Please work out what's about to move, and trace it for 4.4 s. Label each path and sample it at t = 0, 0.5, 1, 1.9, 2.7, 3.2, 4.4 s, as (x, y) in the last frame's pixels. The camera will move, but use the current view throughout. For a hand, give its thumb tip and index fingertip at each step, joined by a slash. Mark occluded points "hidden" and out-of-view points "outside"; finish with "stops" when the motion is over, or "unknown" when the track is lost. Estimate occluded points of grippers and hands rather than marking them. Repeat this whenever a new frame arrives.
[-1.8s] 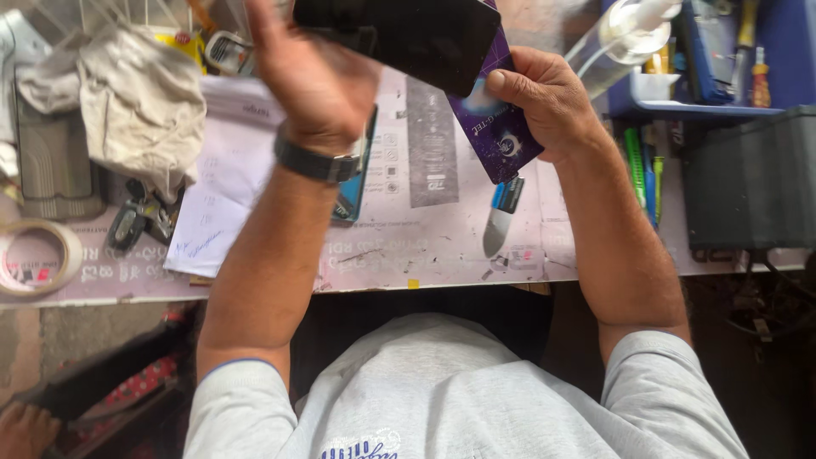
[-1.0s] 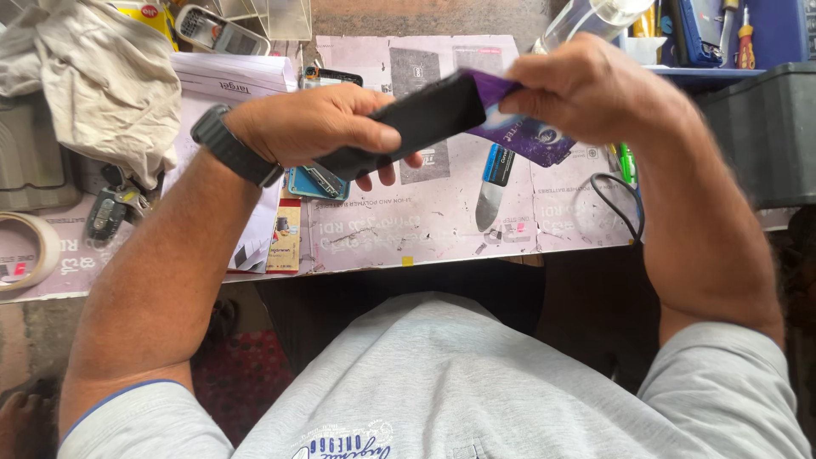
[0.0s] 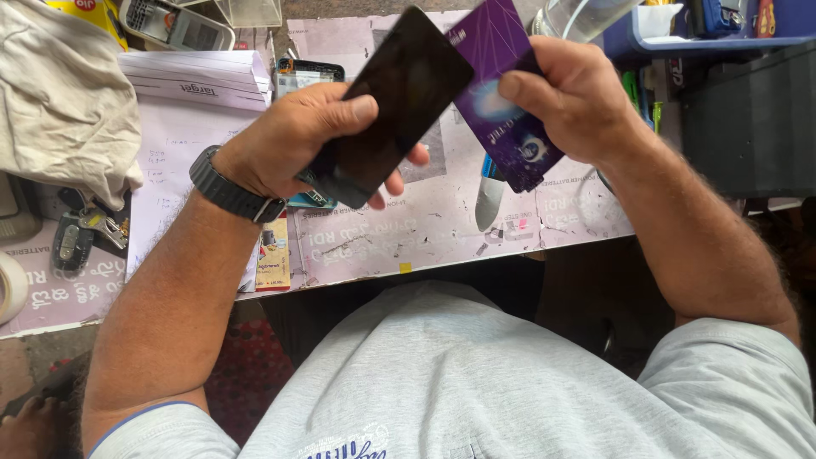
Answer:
black smartphone with cracked screen: (389, 106) (392, 138) (411, 139) (402, 66) (372, 53) (375, 62) (373, 34)
purple plastic pry card: (502, 96) (501, 136) (522, 146) (493, 126) (476, 92) (473, 104) (474, 84)
left hand: (369, 110)/(413, 123) (377, 135)/(415, 129) (330, 72)/(412, 127) (359, 30)/(379, 12) (331, 38)/(341, 19) (330, 42)/(336, 33) (310, 16)/(321, 0)
right hand: (503, 82)/(497, 85) (489, 125)/(486, 127) (511, 132)/(498, 125) (486, 107)/(473, 104) (469, 88)/(467, 82) (465, 91)/(467, 95) (480, 63)/(465, 65)

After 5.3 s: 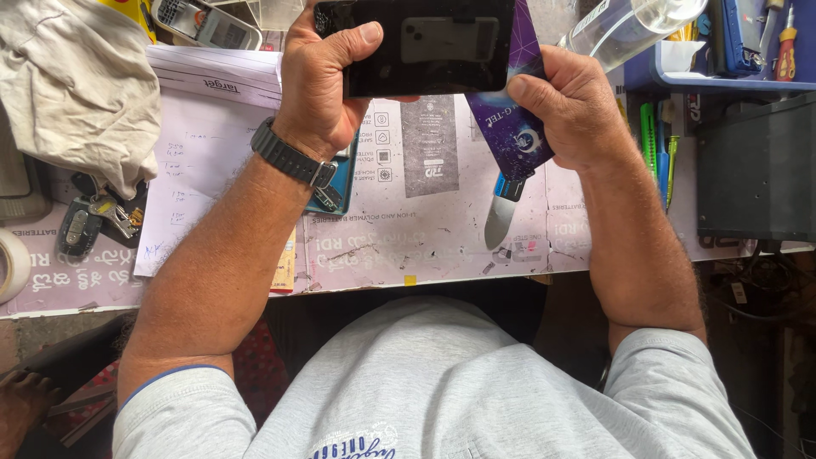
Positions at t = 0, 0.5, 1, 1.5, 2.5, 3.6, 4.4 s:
black smartphone with cracked screen: (414, 46) (409, 36) (412, 33) (430, 37) (426, 41) (444, 49) (446, 32)
purple plastic pry card: (510, 99) (498, 86) (488, 83) (445, 113) (452, 110) (432, 129) (451, 131)
left hand: (373, 28)/outside (365, 27)/outside (372, 29)/outside (391, 34)/(382, 2) (368, 24)/(380, 6) (386, 37)/(395, 16) outside/(417, 14)
right hand: (516, 80)/(500, 76) (504, 69)/(494, 69) (497, 66)/(488, 66) (457, 91)/(451, 99) (462, 93)/(451, 92) (440, 113)/(431, 116) (457, 112)/(465, 122)

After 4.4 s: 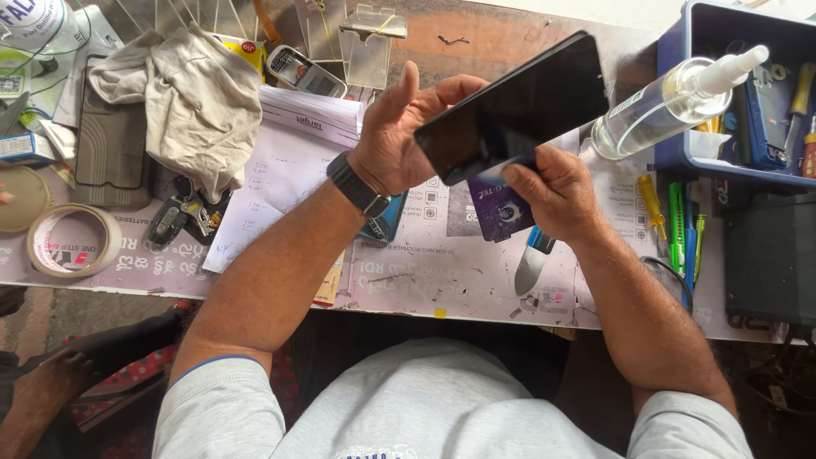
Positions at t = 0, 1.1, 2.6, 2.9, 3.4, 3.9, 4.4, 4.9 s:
black smartphone with cracked screen: (513, 107) (479, 154) (510, 156) (509, 170) (509, 161) (508, 156) (490, 136) (473, 154)
purple plastic pry card: (500, 186) (507, 204) (508, 191) (509, 200) (512, 188) (508, 184) (513, 189) (517, 194)
left hand: (409, 66)/(489, 91) (473, 125)/(506, 131) (481, 196)/(525, 142) (477, 215)/(527, 153) (470, 196)/(521, 146) (463, 183)/(515, 138) (457, 96)/(513, 111) (461, 90)/(504, 124)
right hand: (508, 170)/(513, 180) (505, 190)/(529, 202) (508, 175)/(501, 166) (522, 175)/(510, 168) (512, 178)/(508, 164) (511, 182)/(513, 176) (512, 183)/(508, 168) (510, 185)/(509, 179)

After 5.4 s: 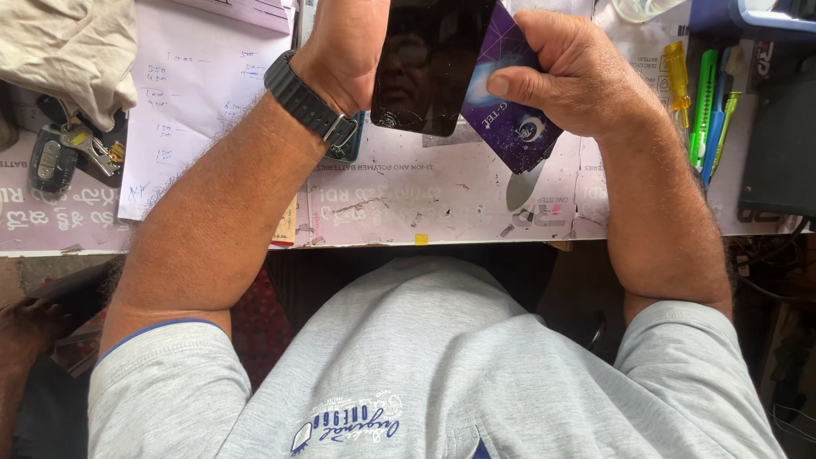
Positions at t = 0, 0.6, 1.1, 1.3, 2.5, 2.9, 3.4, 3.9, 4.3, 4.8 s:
black smartphone with cracked screen: (431, 48) (433, 56) (427, 43) (436, 42) (517, 45) (433, 27) (436, 54) (440, 61) (439, 60) (433, 44)
purple plastic pry card: (497, 94) (500, 99) (496, 92) (494, 98) hidden (501, 85) (503, 110) (510, 112) (506, 116) (501, 100)
left hand: outside/(462, 4) outside outside outside (483, 108)/(539, 26) outside outside/(479, 13) outside/(481, 26) outside/(477, 31) outside/(475, 4)
right hand: (496, 82)/(487, 64) (490, 89)/(484, 71) (486, 84)/(486, 72) (487, 84)/(494, 75) (533, 67)/(532, 47) (495, 77)/(503, 64) (491, 96)/(495, 80) (496, 103)/(492, 87) (496, 109)/(494, 93) (493, 92)/(483, 77)

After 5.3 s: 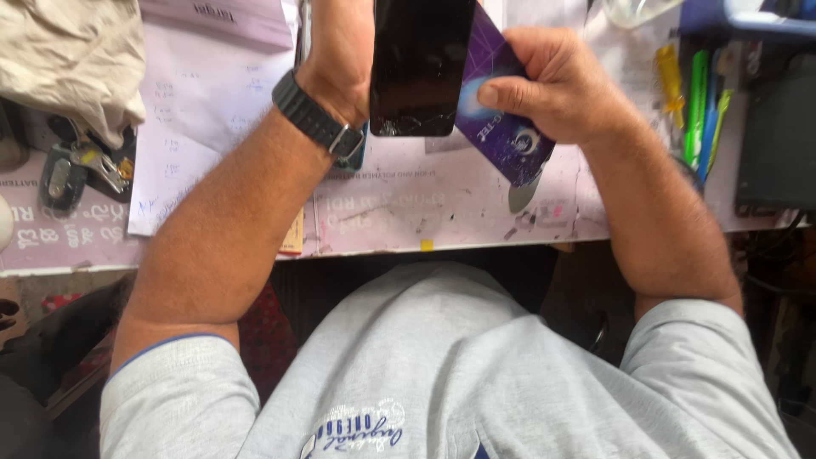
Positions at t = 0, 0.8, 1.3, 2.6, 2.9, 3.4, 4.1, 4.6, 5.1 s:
black smartphone with cracked screen: (421, 48) (426, 64) (423, 45) (418, 52) (427, 59) (419, 48) (416, 38) (414, 43) (412, 33)
purple plastic pry card: (495, 102) (494, 114) (498, 95) (491, 106) (491, 125) (487, 112) (492, 95) (488, 102) (490, 87)
left hand: outside outside/(468, 30) outside outside/(460, 10) outside/(465, 14) outside outside outside outside
right hand: (486, 93)/(473, 79) (489, 110)/(473, 93) (492, 91)/(481, 77) (481, 97)/(464, 80) (478, 112)/(468, 98) (478, 102)/(462, 85) (483, 87)/(470, 74) (478, 94)/(464, 81) (480, 84)/(474, 74)

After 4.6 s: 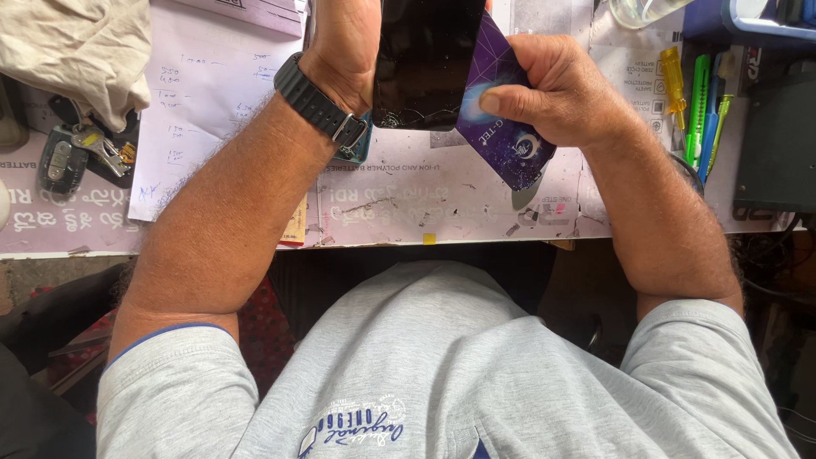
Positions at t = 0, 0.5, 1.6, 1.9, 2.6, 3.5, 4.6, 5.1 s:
black smartphone with cracked screen: (427, 46) (424, 37) (434, 51) (454, 44) (526, 46) outside outside (460, 27)
purple plastic pry card: (497, 107) (500, 92) (502, 118) (506, 117) hidden (497, 66) (481, 57) (468, 68)
left hand: outside outside outside/(476, 6) outside (507, 128)/(552, 2) outside outside outside
right hand: (488, 99)/(474, 85) (491, 89)/(484, 79) (490, 113)/(480, 98) (499, 127)/(503, 105) (497, 75)/(504, 59) (510, 66)/(517, 29) (501, 69)/(504, 54) (487, 61)/(485, 31)

